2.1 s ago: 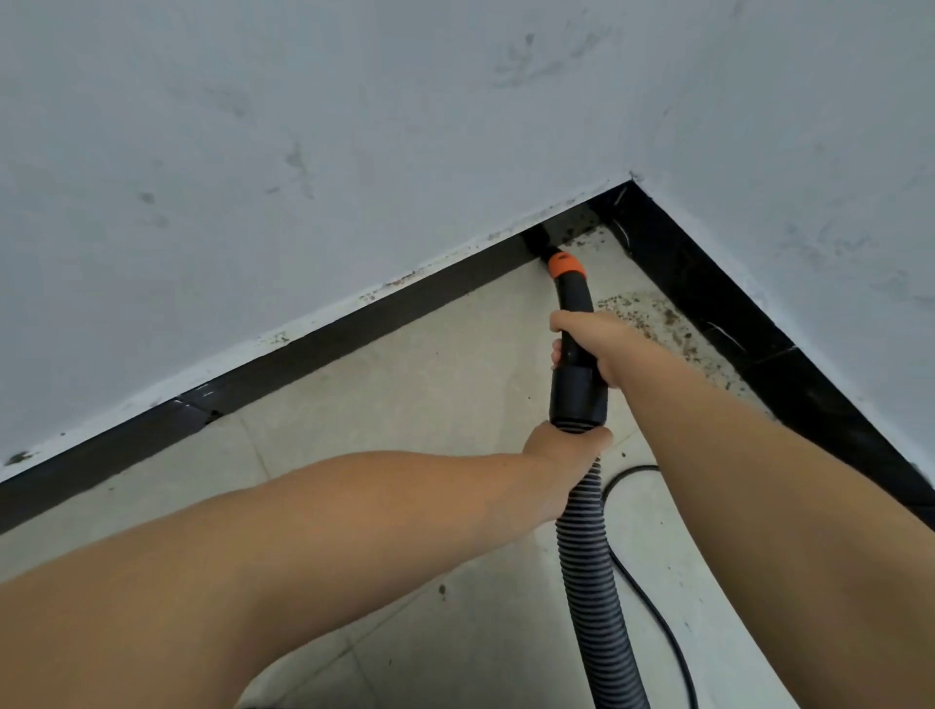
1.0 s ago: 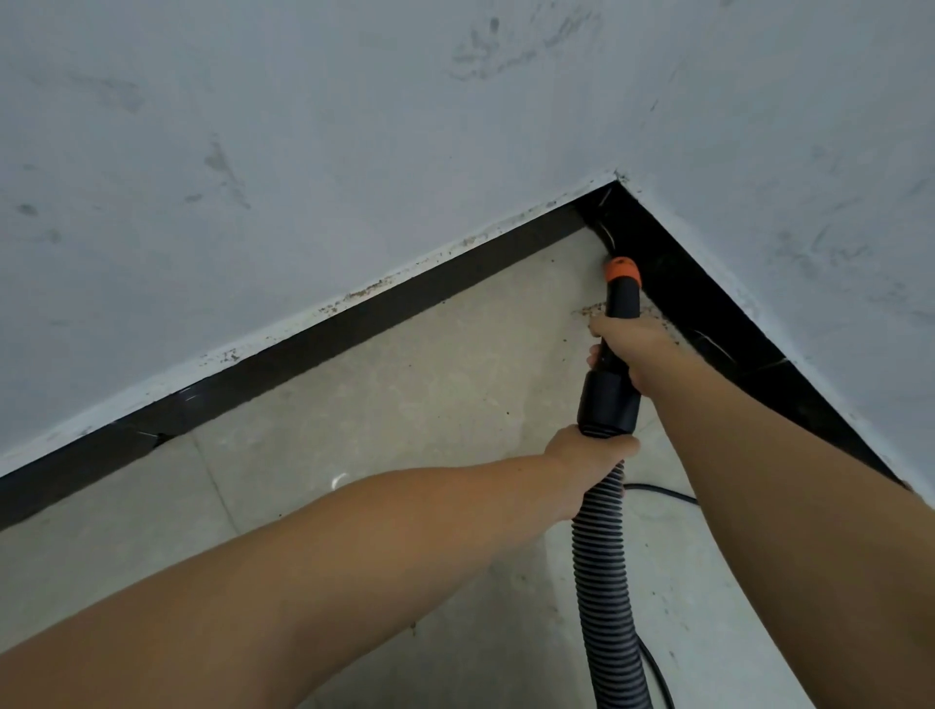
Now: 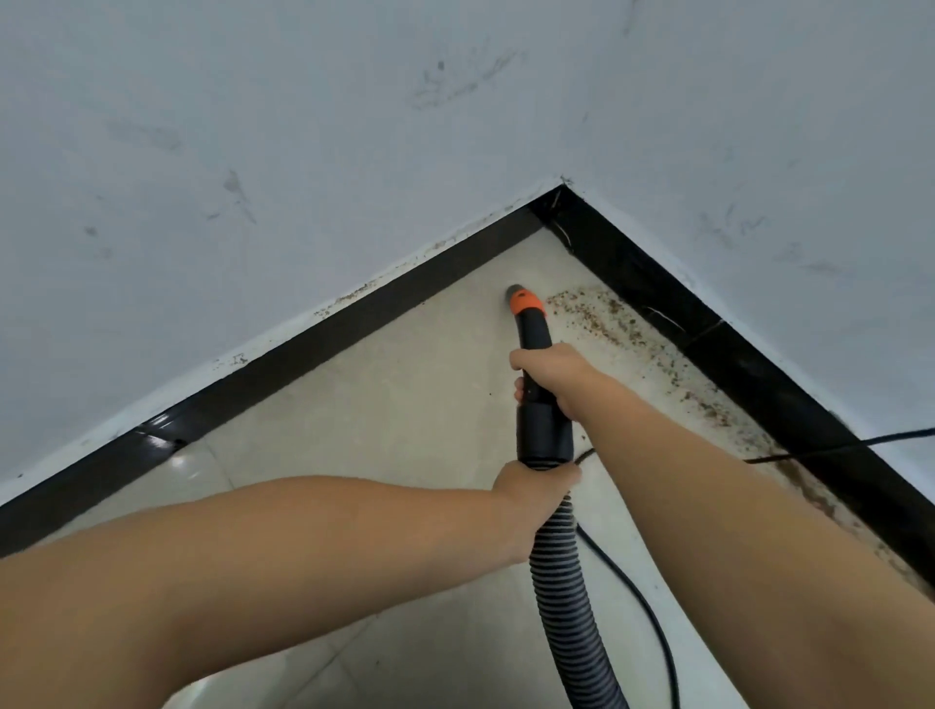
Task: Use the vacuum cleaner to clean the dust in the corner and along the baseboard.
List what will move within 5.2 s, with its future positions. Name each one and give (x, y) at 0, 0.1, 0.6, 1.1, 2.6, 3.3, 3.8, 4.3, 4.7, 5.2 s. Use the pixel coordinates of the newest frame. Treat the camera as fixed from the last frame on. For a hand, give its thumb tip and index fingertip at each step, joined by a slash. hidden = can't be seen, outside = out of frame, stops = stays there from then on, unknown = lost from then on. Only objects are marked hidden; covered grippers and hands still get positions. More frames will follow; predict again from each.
ribbed vacuum hose with black and orange nozzle: (545, 436) (526, 453) (567, 497) (542, 434) (592, 460) (566, 430) (608, 456) (561, 401) (618, 450) (594, 426)
left hand: (577, 472)/(568, 485) (563, 481)/(553, 501) (595, 559)/(583, 559) (569, 484)/(554, 486) (613, 513)/(598, 513) (588, 473)/(573, 473) (633, 503)/(617, 504) (590, 441)/(576, 445) (641, 496)/(627, 496) (622, 469)/(607, 470)
right hand: (511, 369)/(521, 368) (494, 381)/(505, 382) (555, 417)/(568, 418) (532, 365)/(543, 367) (596, 396)/(607, 400) (569, 362)/(578, 367) (608, 388)/(616, 391) (556, 335)/(568, 339) (620, 384)/(629, 390) (590, 359)/(600, 361)

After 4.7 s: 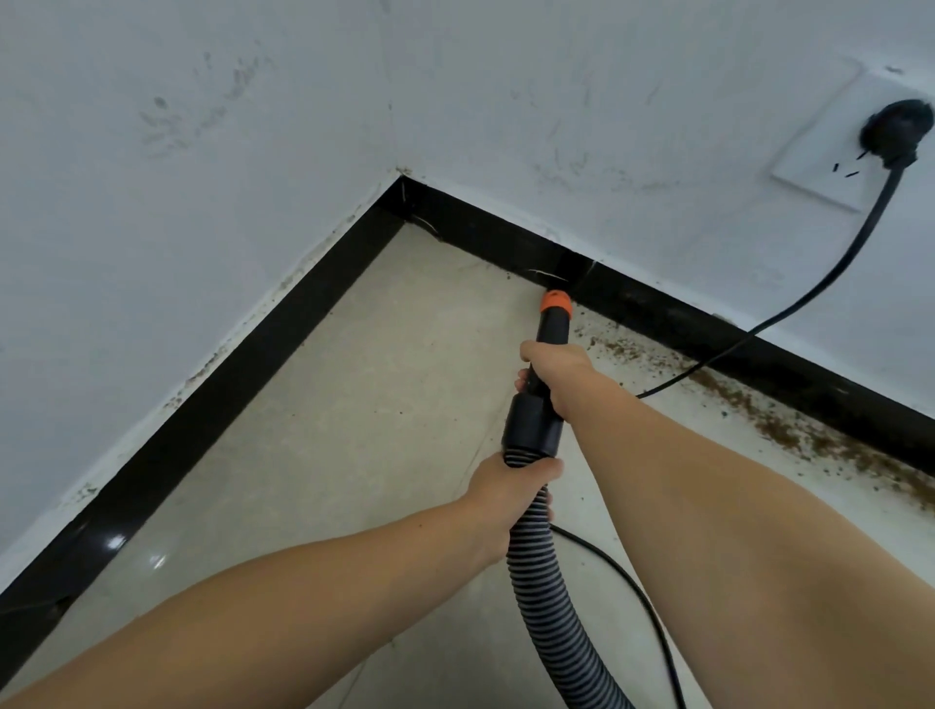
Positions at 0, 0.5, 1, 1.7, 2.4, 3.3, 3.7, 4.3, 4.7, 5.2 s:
ribbed vacuum hose with black and orange nozzle: (532, 427) (504, 411) (484, 404) (554, 479) (563, 562) (640, 545) (643, 531) (625, 519) (606, 494) (604, 488)
left hand: (561, 467)/(549, 473) (538, 447)/(527, 451) (525, 433)/(515, 440) (588, 532)/(575, 536) (597, 631)/(583, 628) (669, 621)/(648, 610) unknown
right hand: (517, 359)/(529, 361) (481, 345)/(493, 343) (452, 339)/(467, 336) (533, 403)/(547, 403) (546, 468)/(557, 470) (636, 458)/(648, 464) (633, 445)/(647, 450) (620, 434)/(630, 440) (592, 415)/(602, 416) (603, 410)/(611, 415)

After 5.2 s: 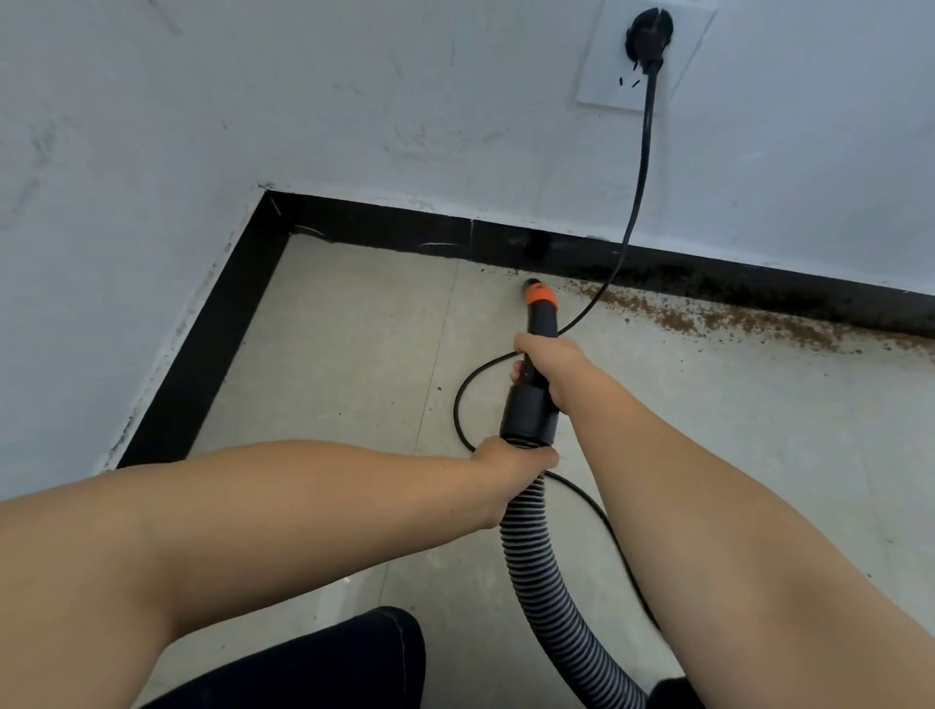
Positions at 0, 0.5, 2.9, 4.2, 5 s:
ribbed vacuum hose with black and orange nozzle: (529, 417) (533, 403) (708, 518) (668, 479) (712, 520)
left hand: (554, 463)/(541, 463) (562, 448)/(548, 450) (747, 566)/(723, 581) (697, 537)/(677, 529) (748, 584)/(722, 571)
right hand: (512, 351)/(521, 352) (512, 341)/(524, 340) (653, 425)/(667, 427) (653, 404)/(663, 407) (686, 436)/(694, 440)

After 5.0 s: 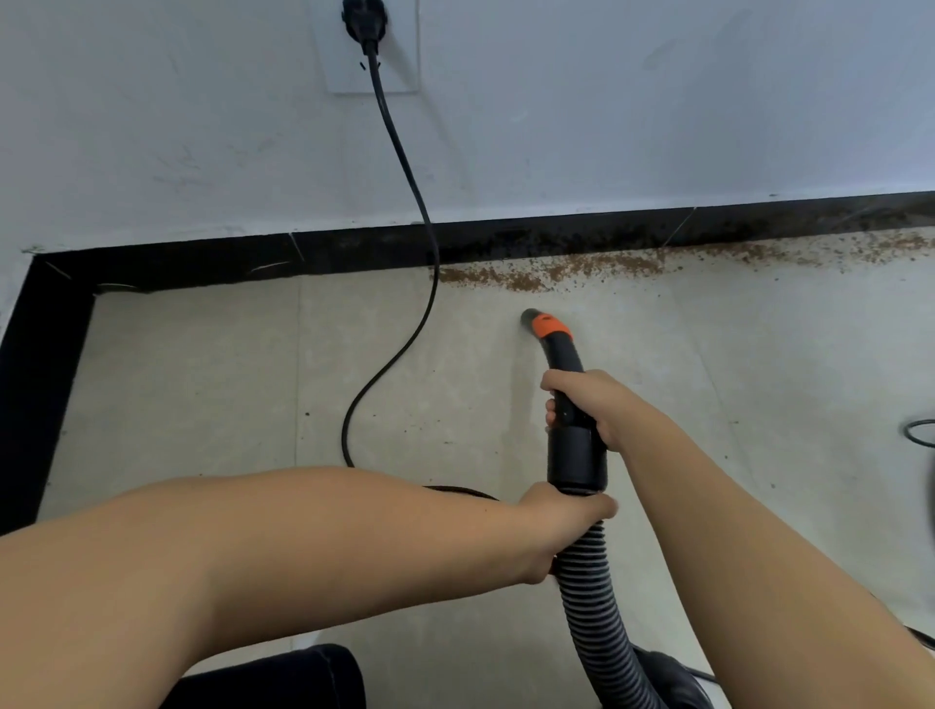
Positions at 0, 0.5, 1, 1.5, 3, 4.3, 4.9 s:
ribbed vacuum hose with black and orange nozzle: (576, 459) (553, 412) (532, 407) (544, 391) (507, 387) (592, 412) (690, 410)
left hand: (612, 506)/(593, 501) (585, 449)/(573, 448) (561, 444)/(549, 443) (571, 424)/(559, 423) (542, 415)/(532, 422) (635, 451)/(619, 453) (730, 454)/(716, 454)
right hand: (540, 389)/(548, 390) (521, 350)/(530, 351) (507, 345)/(515, 348) (514, 331)/(522, 333) (459, 333)/(468, 332) (549, 355)/(556, 352) (655, 346)/(669, 345)

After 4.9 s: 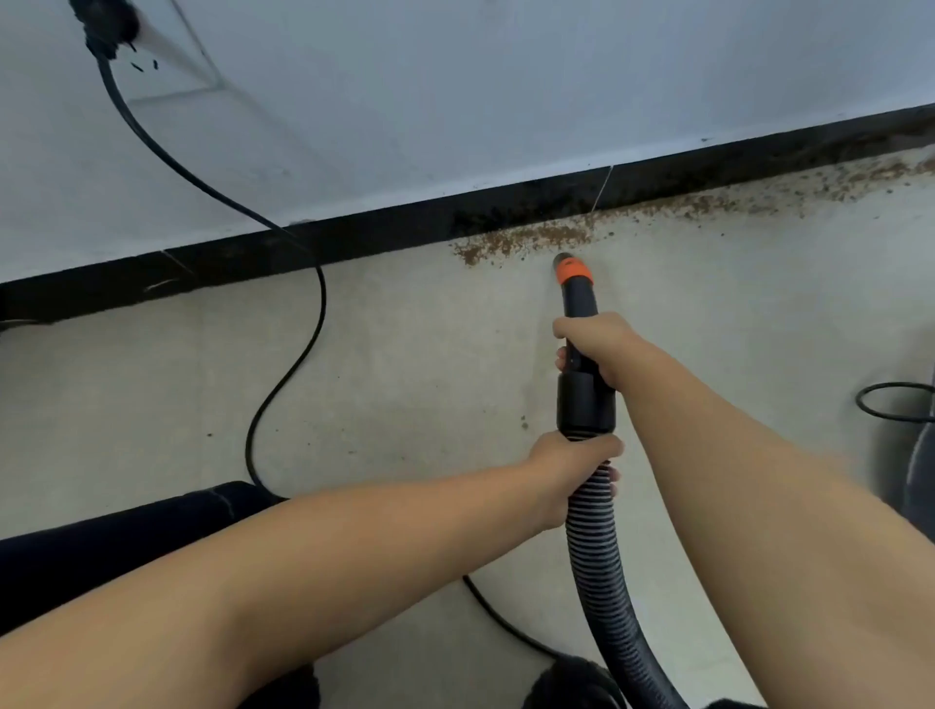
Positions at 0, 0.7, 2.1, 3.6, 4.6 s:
ribbed vacuum hose with black and orange nozzle: (586, 405) (568, 427) (563, 374) (525, 389) (589, 376)
left hand: (620, 454)/(610, 452) (616, 470)/(610, 473) (600, 413)/(592, 420) (566, 418)/(562, 424) (626, 413)/(617, 419)
right hand: (554, 335)/(569, 333) (524, 358)/(531, 356) (533, 309)/(542, 310) (480, 324)/(489, 321) (549, 310)/(558, 311)

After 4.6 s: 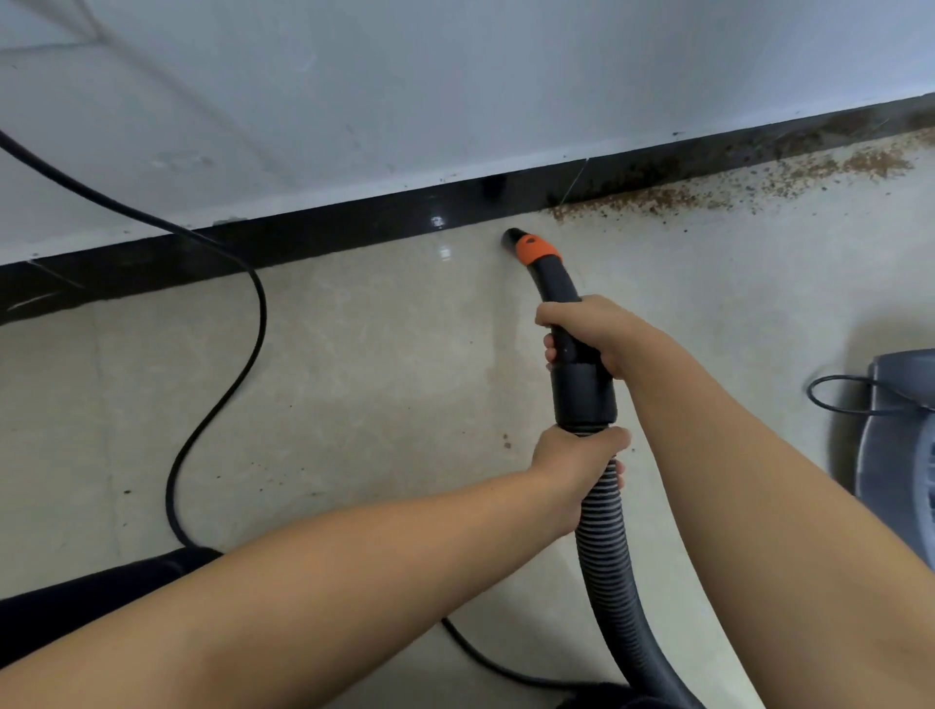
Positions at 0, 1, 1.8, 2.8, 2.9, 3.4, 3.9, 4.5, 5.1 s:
ribbed vacuum hose with black and orange nozzle: (584, 398) (598, 360) (636, 331) (618, 366) (646, 369) (645, 348) (676, 331) (695, 291) (660, 340)
left hand: (627, 438)/(616, 443) (633, 397)/(624, 403) (667, 371)/(653, 374) (650, 408)/(635, 410) (676, 412)/(662, 412) (671, 387)/(661, 391) (708, 373)/(693, 376) (720, 331)/(706, 335) (683, 380)/(667, 383)
right hand: (536, 325)/(545, 325) (572, 289)/(581, 289) (620, 265)/(627, 268) (599, 295)/(607, 297) (632, 299)/(641, 301) (631, 278)/(640, 281) (662, 267)/(671, 268) (688, 234)/(699, 236) (645, 271)/(652, 274)

